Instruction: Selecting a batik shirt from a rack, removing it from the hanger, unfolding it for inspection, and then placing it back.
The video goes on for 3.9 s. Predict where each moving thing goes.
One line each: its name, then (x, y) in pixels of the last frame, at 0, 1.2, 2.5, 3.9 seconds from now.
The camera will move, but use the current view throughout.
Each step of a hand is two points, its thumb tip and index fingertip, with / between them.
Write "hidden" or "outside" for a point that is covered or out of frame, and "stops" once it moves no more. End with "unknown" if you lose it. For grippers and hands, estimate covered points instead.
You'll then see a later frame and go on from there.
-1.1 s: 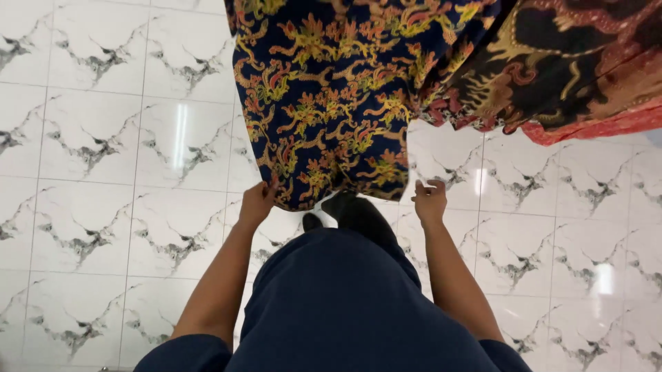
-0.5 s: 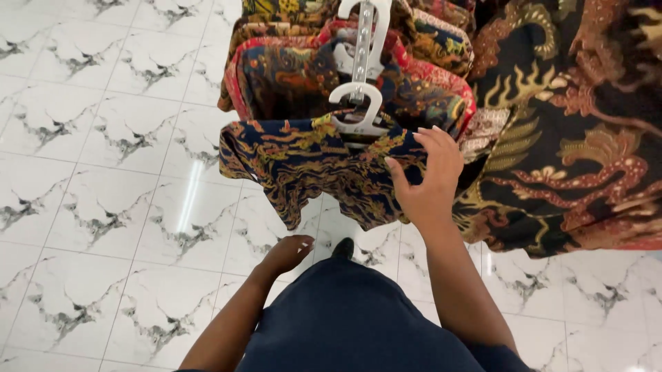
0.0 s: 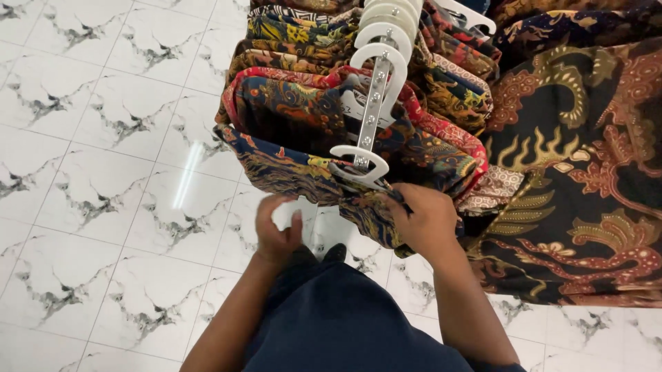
navy and yellow batik garment on white hanger: (331, 188) (346, 148) (348, 153) (354, 161)
left hand: (300, 210)/(287, 200) (307, 80)/(301, 50) (332, 135)/(345, 64) (332, 124)/(323, 70)
right hand: (386, 198)/(389, 189) (420, 145)/(418, 157) (474, 40)/(488, 33) outside

